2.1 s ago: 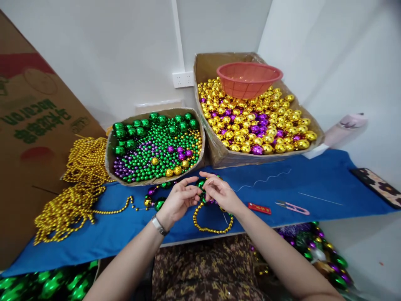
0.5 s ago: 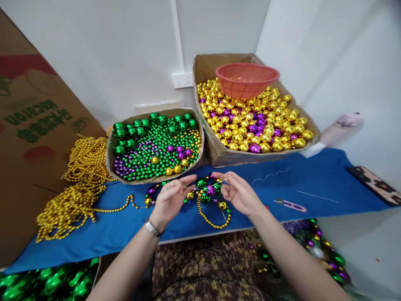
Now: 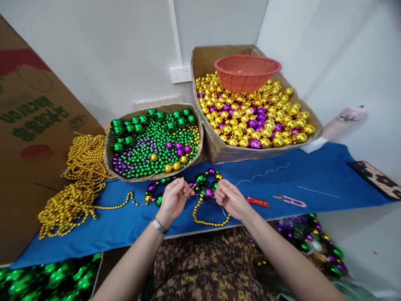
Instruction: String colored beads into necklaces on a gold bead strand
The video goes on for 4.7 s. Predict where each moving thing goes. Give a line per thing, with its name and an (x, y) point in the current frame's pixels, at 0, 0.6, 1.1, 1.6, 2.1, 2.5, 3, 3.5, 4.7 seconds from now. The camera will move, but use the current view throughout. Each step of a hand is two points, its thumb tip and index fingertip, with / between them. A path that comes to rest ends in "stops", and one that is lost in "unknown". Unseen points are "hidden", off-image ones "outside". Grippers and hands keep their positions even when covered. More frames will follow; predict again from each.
green, purple and gold bead necklace: (202, 191) (206, 194) (204, 193) (201, 195) (200, 192) (200, 193) (202, 190) (202, 191) (213, 194)
left hand: (184, 178)/(184, 187) (204, 180)/(204, 184) (199, 178)/(201, 180) (204, 181)/(205, 187) (193, 176)/(195, 179) (192, 177)/(195, 179) (185, 179)/(184, 186) (188, 181)/(189, 187) (211, 190)/(211, 181)
right hand: (221, 181)/(222, 189) (204, 171)/(200, 167) (205, 183)/(203, 185) (200, 187)/(199, 189) (210, 180)/(209, 186) (201, 185)/(201, 189) (228, 173)/(229, 178) (212, 185)/(212, 183) (259, 184)/(255, 182)

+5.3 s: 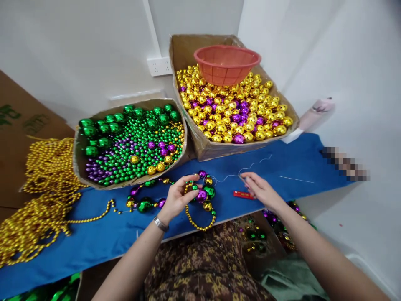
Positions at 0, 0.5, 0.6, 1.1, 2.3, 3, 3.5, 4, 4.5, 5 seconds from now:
green, purple and gold bead necklace: (199, 196) (197, 197) (197, 197) (194, 194) (199, 202) (200, 201) (201, 201) (200, 197) (189, 193) (187, 195)
pink thread snips: (248, 181) (205, 185) (205, 184) (247, 179) (256, 184) stops
red lighter: (243, 195) (243, 195) (243, 195) (243, 195) (206, 184) (206, 183) (207, 183) (219, 186) (225, 191) (224, 190)
thin white thread: (244, 169) (244, 169) (244, 169) (244, 169) (244, 169) (244, 169) (244, 169) (244, 169) (252, 176) (250, 182)
left hand: (198, 192)/(197, 178) (198, 193)/(199, 177) (198, 193)/(199, 177) (191, 187)/(188, 169) (201, 199)/(201, 174) (201, 199)/(201, 174) (202, 199)/(201, 174) (200, 190)/(198, 169) (184, 173)/(175, 155) (177, 167)/(173, 152)
right hand: (246, 179)/(239, 179) (202, 186)/(197, 185) (202, 186)/(196, 185) (239, 176)/(238, 173) (202, 183)/(207, 194) (203, 183)/(208, 193) (202, 183)/(207, 192) (223, 173)/(208, 184) (237, 175)/(215, 185) (226, 194)/(218, 187)

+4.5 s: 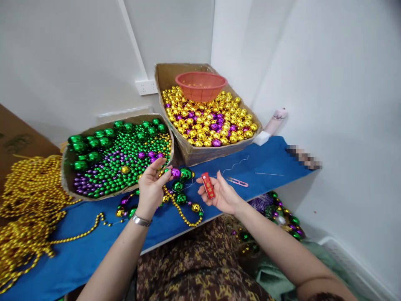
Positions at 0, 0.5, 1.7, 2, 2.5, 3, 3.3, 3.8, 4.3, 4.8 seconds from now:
thin white thread: (227, 170) (225, 175) hidden hidden hidden (181, 179) (178, 180) (181, 179) (184, 178) (178, 177)
left hand: (172, 171)/(163, 158) (165, 165)/(162, 155) unknown
right hand: (216, 171)/(199, 181) (210, 189)/(204, 185) unknown

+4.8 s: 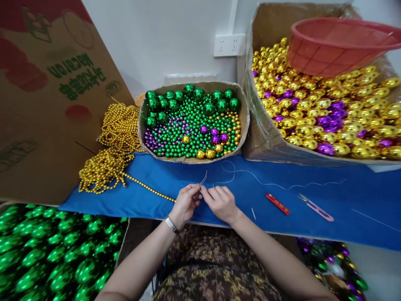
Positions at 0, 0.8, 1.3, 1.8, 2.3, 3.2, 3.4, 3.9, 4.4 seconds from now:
long strand of small gold beads: (150, 189) (150, 187) (148, 188) (145, 184) (142, 187) (144, 187) (144, 187) (137, 180) (133, 182)
thin white thread: (247, 172) (248, 173) (247, 173) (245, 173) (241, 174) (243, 174) (243, 173) (250, 181) (220, 186)
left hand: (201, 185)/(200, 187) (198, 188)/(197, 193) (199, 190)/(200, 192) (196, 188)/(198, 188) (193, 187)/(195, 190) (194, 188)/(198, 188) (194, 185)/(196, 188) (184, 180)/(186, 182) (180, 182)/(182, 185)
right hand: (205, 192)/(202, 188) (205, 190)/(198, 178) (210, 187)/(205, 187) (201, 192)/(196, 193) (201, 189)/(199, 189) (197, 188)/(194, 186) (200, 183)/(197, 185) (227, 162)/(227, 164) (227, 160)/(228, 147)

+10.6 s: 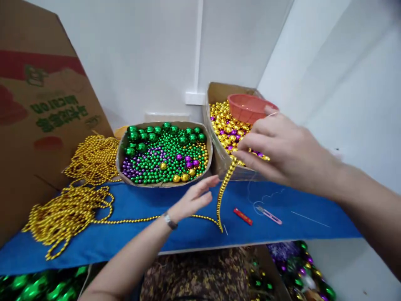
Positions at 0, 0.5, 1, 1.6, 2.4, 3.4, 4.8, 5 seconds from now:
long strand of small gold beads: (221, 201) (217, 187) (193, 181) (191, 232) (190, 236) (195, 204) (203, 188) (216, 189)
thin white thread: (257, 196) (273, 195) (259, 207) (257, 205) (255, 206) (264, 203) (255, 202) (265, 193)
left hand: (210, 195)/(218, 181) (203, 203)/(203, 205) (150, 202)/(151, 195) (160, 237)/(159, 236) (150, 239)/(152, 238) (159, 211)/(158, 210) (155, 218)/(152, 221) (150, 212)/(148, 213)
right hand: (238, 152)/(245, 153) (260, 153)/(269, 155) (240, 181)/(245, 180) (228, 226)/(231, 228) (228, 229)/(232, 231) (231, 197)/(231, 197) (197, 206)/(196, 206) (238, 189)/(237, 190)

